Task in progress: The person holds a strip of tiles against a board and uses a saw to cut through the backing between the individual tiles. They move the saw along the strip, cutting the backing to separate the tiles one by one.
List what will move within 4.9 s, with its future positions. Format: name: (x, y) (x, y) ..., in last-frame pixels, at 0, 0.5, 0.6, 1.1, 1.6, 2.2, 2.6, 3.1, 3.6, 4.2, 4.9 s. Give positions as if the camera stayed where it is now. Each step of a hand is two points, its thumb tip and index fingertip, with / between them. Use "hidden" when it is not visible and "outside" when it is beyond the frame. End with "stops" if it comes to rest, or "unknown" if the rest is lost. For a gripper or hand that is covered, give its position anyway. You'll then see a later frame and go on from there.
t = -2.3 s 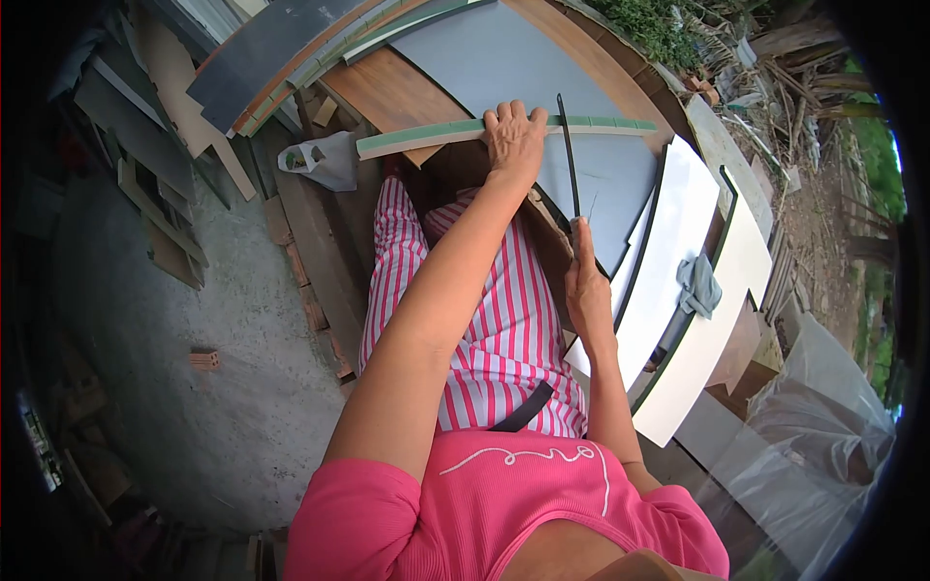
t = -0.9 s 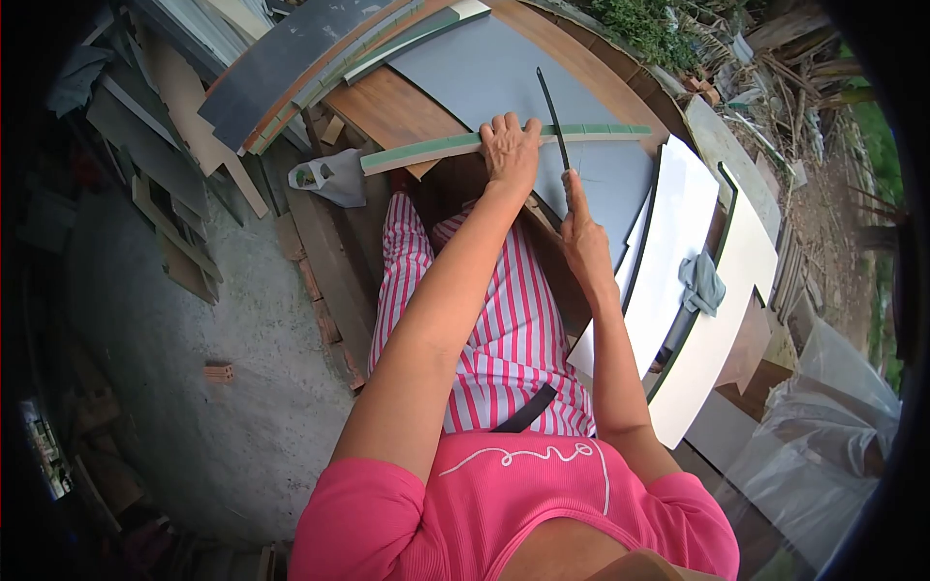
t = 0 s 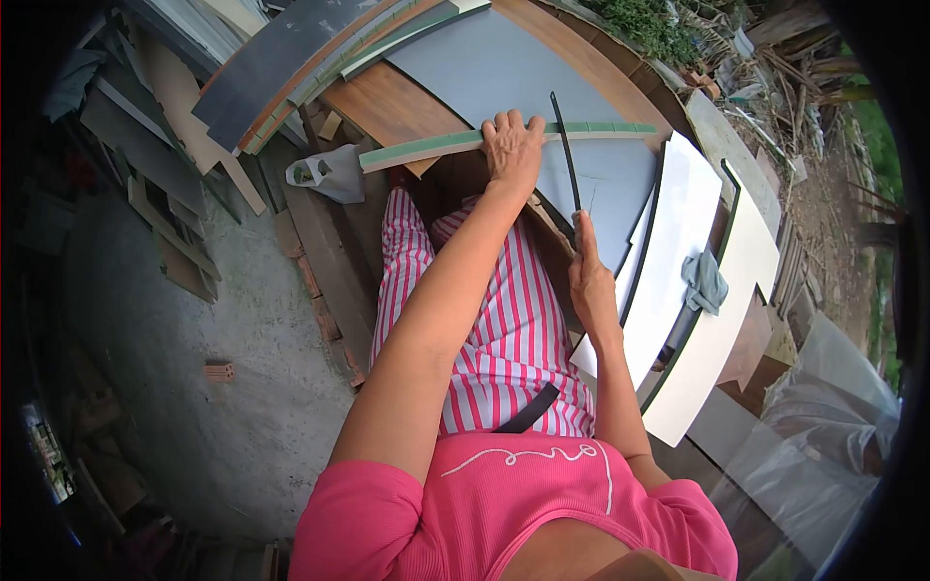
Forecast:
black hacksaw blade with wrapped handle: (570, 163) (551, 86) (554, 96) (567, 153) (572, 162) (558, 98) (575, 177) (559, 101) (573, 163) (566, 127) (567, 123)
right hand: (579, 261)/(588, 215) (565, 175)/(571, 128) (571, 184)/(575, 137) (578, 253)/(584, 205) (583, 263)/(591, 215) (572, 191)/(578, 143) (584, 278)/(592, 231) (570, 194)/(581, 146) (583, 261)/(591, 214) (574, 223)/(587, 175) (575, 218)/(587, 171)

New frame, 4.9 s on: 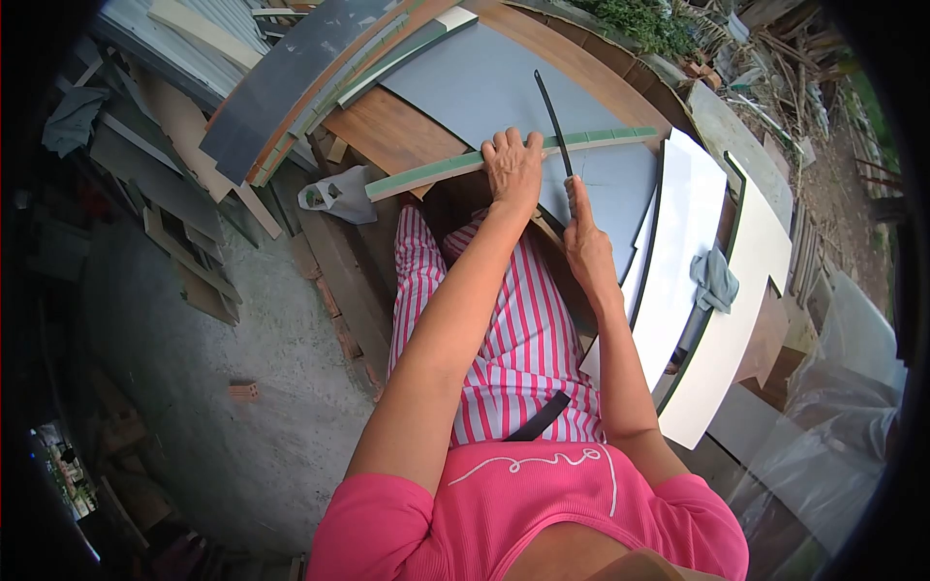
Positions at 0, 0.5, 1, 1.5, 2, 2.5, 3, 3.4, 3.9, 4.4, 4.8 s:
black hacksaw blade with wrapped handle: (559, 134) (564, 151) (559, 134) (561, 135) (560, 135) (564, 151) (564, 153) (558, 130) (576, 190) (559, 134) (565, 145)
right hand: (575, 227)/(583, 179) (577, 246)/(586, 199) (571, 230)/(579, 181) (570, 229)/(581, 182) (571, 230)/(583, 183) (578, 248)/(587, 200) (578, 249)/(589, 201) (572, 225)/(584, 177) (588, 286)/(598, 240) (573, 228)/(585, 181) (576, 239)/(586, 192)

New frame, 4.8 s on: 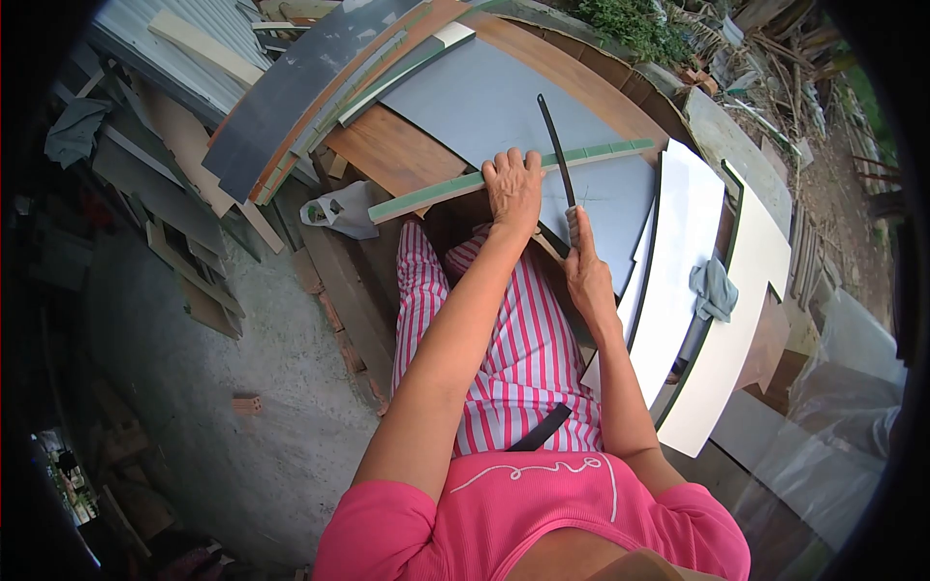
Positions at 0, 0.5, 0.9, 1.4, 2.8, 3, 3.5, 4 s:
black hacksaw blade with wrapped handle: (562, 161) (572, 197) (564, 169) (569, 182) stops
right hand: (575, 254)/(584, 208) (586, 292)/(597, 246) (578, 263)/(589, 216) (582, 277)/(593, 231) (577, 273)/(590, 227) stops

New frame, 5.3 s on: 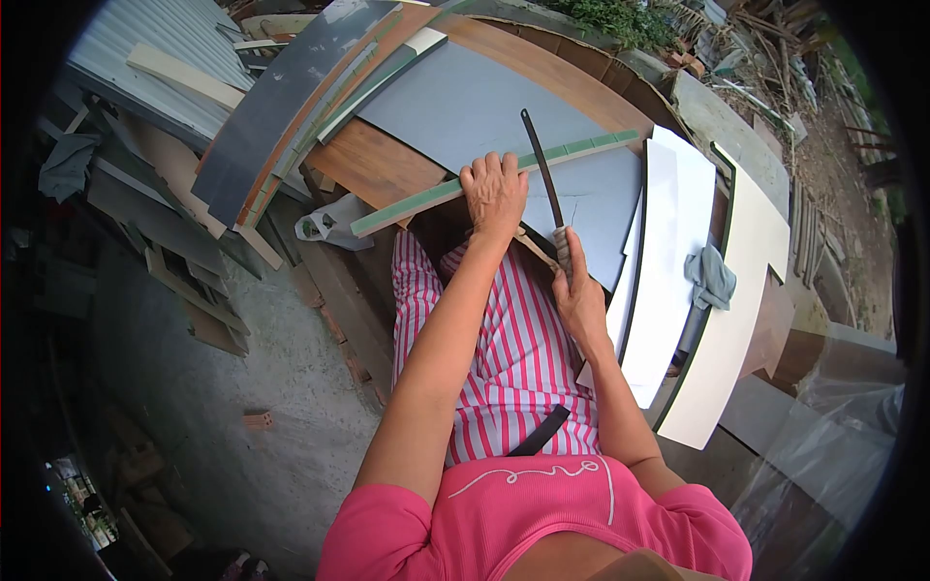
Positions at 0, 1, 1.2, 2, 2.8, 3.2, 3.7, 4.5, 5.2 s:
black hacksaw blade with wrapped handle: (548, 179) (548, 175) (549, 180) (534, 143) (566, 216) (525, 133) (551, 186) (532, 145) (572, 230)
right hand: (560, 275)/(573, 229) (565, 273)/(577, 225) (566, 276)/(577, 228) (562, 235)/(565, 187) (589, 315)/(597, 265) (557, 221)/(558, 172) (575, 283)/(579, 233) (564, 231)/(563, 184) (593, 327)/(599, 279)

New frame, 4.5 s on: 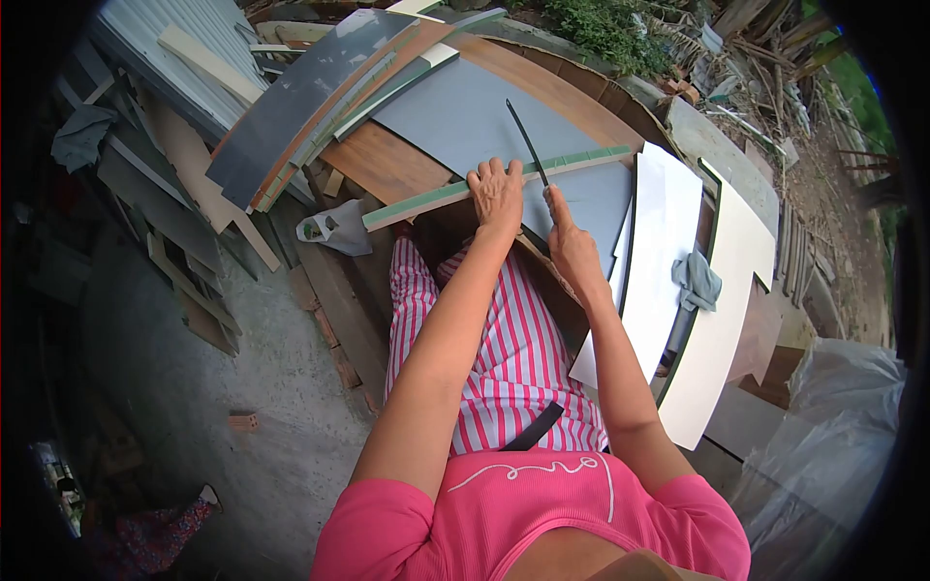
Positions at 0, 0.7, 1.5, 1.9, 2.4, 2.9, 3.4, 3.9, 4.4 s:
black hacksaw blade with wrapped handle: (533, 151) (567, 230) (530, 140) (565, 232) (530, 140) (564, 230) (553, 220) (550, 199) (538, 169)
right hand: (559, 231)/(559, 188) (586, 322)/(591, 276) (556, 222)/(557, 177) (585, 326)/(590, 280) (555, 223)/(558, 181) (584, 320)/(590, 275) (574, 310)/(576, 264) (572, 287)/(577, 242) (561, 257)/(564, 212)

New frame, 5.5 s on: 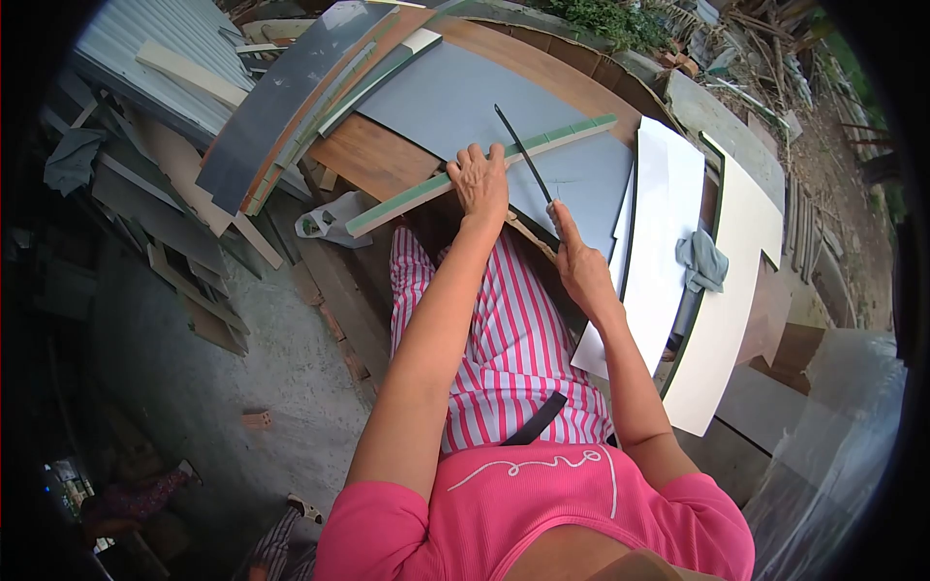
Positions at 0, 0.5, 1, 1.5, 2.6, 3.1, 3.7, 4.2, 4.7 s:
black hacksaw blade with wrapped handle: (530, 161) (517, 142) (560, 214) (551, 201) (541, 189) (499, 120) (514, 141) (544, 201) (495, 113)
right hand: (565, 247)/(563, 201) (553, 229)/(551, 180) (587, 308)/(592, 260) (585, 289)/(587, 242) (571, 284)/(573, 234) (540, 204)/(535, 158) (551, 227)/(548, 180) (573, 290)/(572, 242) (534, 188)/(528, 143)

